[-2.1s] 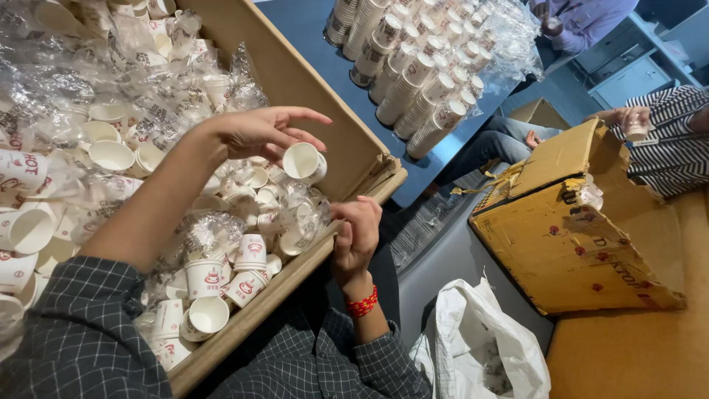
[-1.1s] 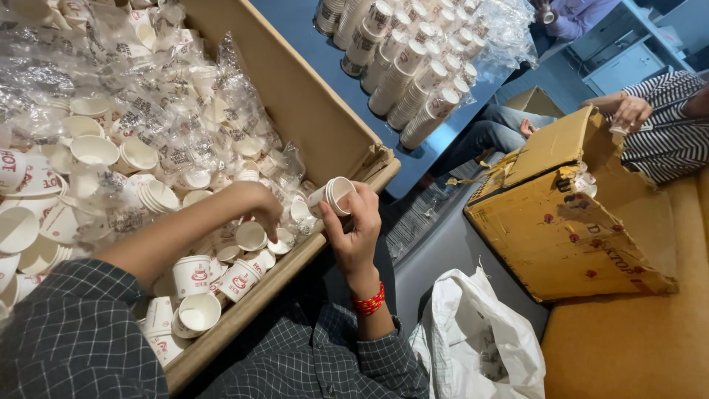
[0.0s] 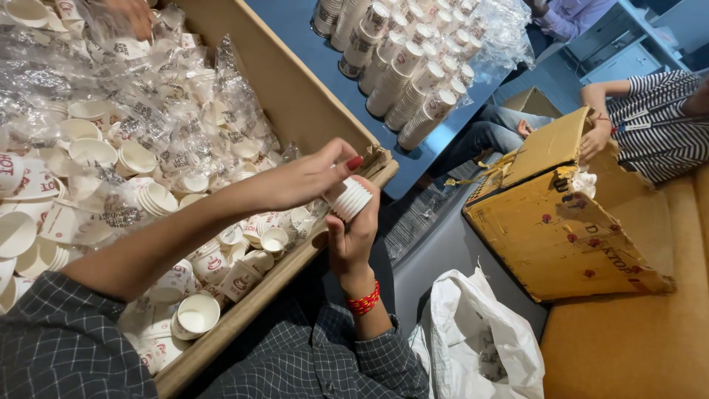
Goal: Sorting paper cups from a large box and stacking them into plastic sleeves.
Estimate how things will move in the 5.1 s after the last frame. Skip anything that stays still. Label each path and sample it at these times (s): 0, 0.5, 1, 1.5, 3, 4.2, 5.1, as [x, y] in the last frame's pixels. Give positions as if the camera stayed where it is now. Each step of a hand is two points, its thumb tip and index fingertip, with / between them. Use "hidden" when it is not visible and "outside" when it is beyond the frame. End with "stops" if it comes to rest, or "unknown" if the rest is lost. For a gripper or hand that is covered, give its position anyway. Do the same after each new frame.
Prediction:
stack of white paper cups: [348, 197] [338, 196] [335, 198] [335, 198] [328, 196] [376, 208] [355, 248]
small bunch of white paper cups: hidden hidden hidden hidden hidden [340, 133] [364, 199]
left hand: [350, 165]/[355, 160] [276, 237]/[279, 213] [298, 211]/[295, 205] [277, 250]/[298, 236] [259, 222]/[288, 201] [354, 161]/[346, 119] [386, 234]/[382, 177]
right hand: [332, 207]/[347, 183] [328, 203]/[336, 190] [324, 205]/[333, 193] [326, 206]/[333, 193] [315, 206]/[331, 189] [358, 213]/[401, 193] [342, 260]/[370, 208]

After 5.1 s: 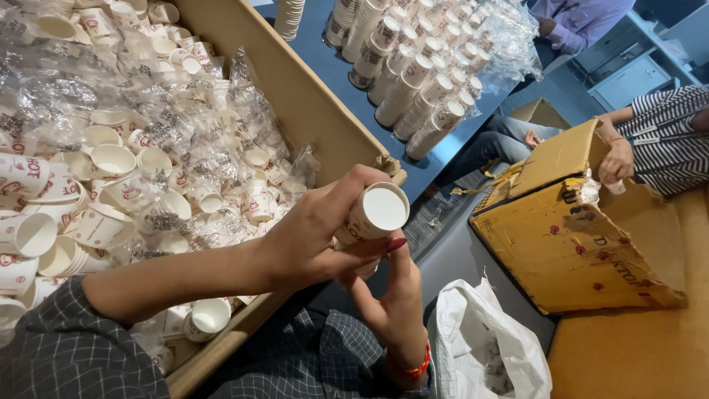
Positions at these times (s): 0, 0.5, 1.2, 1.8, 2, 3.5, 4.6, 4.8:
stack of white paper cups: [363, 262] [395, 235] [413, 243] [437, 213] [419, 200] [408, 182] stops
small bunch of white paper cups: [373, 214] [355, 162] hidden hidden hidden hidden hidden hidden
white paper cup with red print: hidden hidden hidden hidden hidden hidden [465, 170] [435, 173]
left hand: [394, 248]/[391, 193] [363, 176]/[373, 126] [392, 246]/[440, 219] [357, 292]/[355, 277] [358, 298]/[357, 278] [264, 246]/[287, 204] [365, 305]/[374, 283] [366, 306]/[375, 285]
right hand: [350, 273]/[378, 222] [372, 264]/[402, 212] [385, 253]/[423, 211] [462, 208]/[443, 199] [437, 194]/[411, 186] [479, 225]/[450, 211] [446, 164]/[468, 160] [419, 171]/[438, 167]

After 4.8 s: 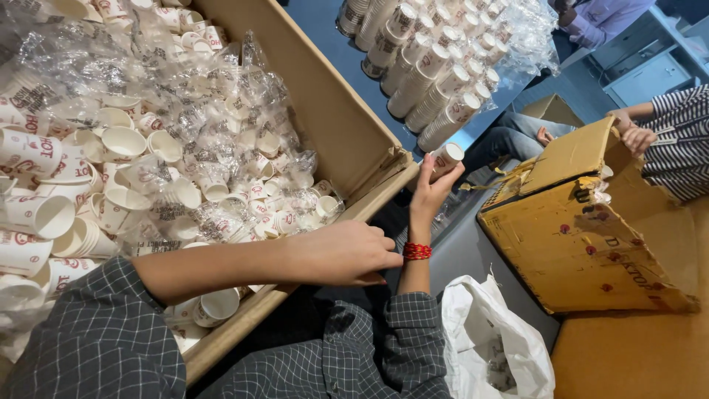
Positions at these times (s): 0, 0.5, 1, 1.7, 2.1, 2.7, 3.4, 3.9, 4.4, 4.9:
white paper cup with red print: hidden hidden [310, 191] [449, 195] [475, 144] hidden hidden hidden hidden hidden
short stack of white paper cups: hidden hidden hidden hidden hidden [315, 184] [397, 191] [412, 228] [407, 212] [405, 231]
left hand: [374, 289]/[384, 268] [284, 219]/[289, 201] [286, 190]/[296, 180] [335, 191]/[343, 180] [301, 223]/[314, 212] [319, 188]/[326, 166] [387, 201]/[381, 180] [403, 233]/[395, 219] [398, 210]/[383, 212] [395, 239]/[383, 216]
right hand: [430, 157]/[449, 153] [410, 178]/[450, 172] [466, 209]/[505, 194] [443, 203]/[457, 177] [467, 139]/[506, 127] [440, 171]/[480, 162] [469, 153]/[515, 149] [455, 166]/[497, 160] [412, 204]/[438, 177] [451, 109]/[470, 105]

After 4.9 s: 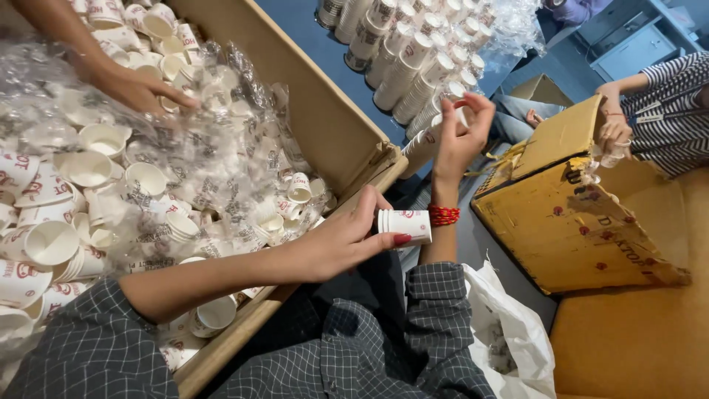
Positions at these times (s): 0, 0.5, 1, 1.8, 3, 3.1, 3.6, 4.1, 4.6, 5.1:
clear plastic sleeve: hidden hidden hidden hidden [493, 342] [485, 346] [497, 232] [429, 235] [466, 260] [492, 271]
left hand: [394, 236]/[381, 213] [397, 217]/[382, 204] [405, 247]/[387, 221] [344, 338]/[354, 317] [344, 335]/[354, 309] [364, 328]/[380, 303] [510, 233]/[528, 194] [486, 183]/[481, 179] [479, 179]/[472, 186] [475, 207]/[472, 217]
right hand: [445, 101]/[465, 96] [403, 227]/[429, 194] [483, 118]/[497, 110] [494, 306]/[496, 303] [500, 350]/[502, 340] [494, 353]/[493, 338] [518, 234]/[532, 201] [487, 201]/[498, 174] [509, 218]/[482, 209] [495, 213]/[476, 209]

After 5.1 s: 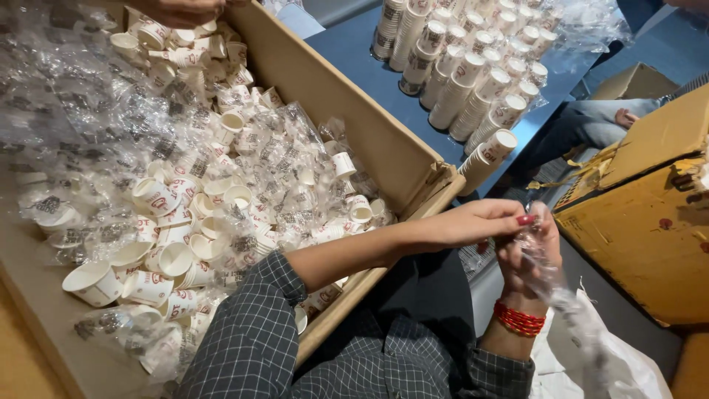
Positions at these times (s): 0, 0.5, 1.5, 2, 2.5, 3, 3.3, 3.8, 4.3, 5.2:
stack of white paper cups: [485, 160] [485, 160] [485, 160] [485, 160] [485, 160] [485, 160] [477, 158] [509, 194] [546, 199] [493, 238]
clear plastic sleeve: [554, 286] [528, 285] [496, 162] [483, 120] [476, 128] [471, 143] [464, 151] [507, 197] [548, 206] [479, 245]
left hand: [523, 219]/[523, 229] [510, 265]/[516, 266] [488, 146]/[490, 152] [478, 133]/[480, 134] [471, 142]/[462, 144] [461, 154]/[462, 146] [457, 161]/[455, 160] [473, 186]/[483, 175] [528, 182]/[540, 167] [513, 178]/[519, 183]
right hand: [548, 222]/[527, 220] [560, 225]/[536, 241] [512, 153]/[510, 152] [513, 143]/[507, 145] [492, 155]/[493, 159] [480, 163]/[479, 165] [467, 174]/[469, 173] [467, 211]/[474, 196] [512, 200]/[508, 192] [536, 199]/[538, 201]

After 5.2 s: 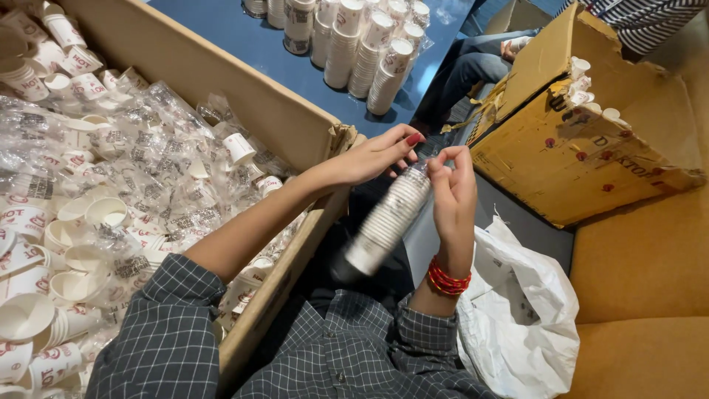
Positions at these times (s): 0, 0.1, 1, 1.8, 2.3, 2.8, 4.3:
stack of white paper cups: [388, 222] [390, 191] [423, 195] [388, 194] [375, 173] [354, 178] [299, 163]
clear plastic sleeve: [390, 218] [393, 190] [433, 191] [410, 190] [408, 156] [401, 160] [383, 154]
left hand: [412, 143]/[420, 145] [416, 153]/[424, 147] [415, 214]/[425, 145] [410, 220]/[430, 153] [421, 181]/[420, 125] [419, 178]/[403, 115] [386, 110]/[389, 112]
right hand: [434, 161]/[436, 163] [435, 161]/[435, 164] [480, 157]/[480, 162] [469, 162]/[469, 161] [567, 210]/[551, 200] [417, 174]/[436, 132] [371, 167]/[390, 115]

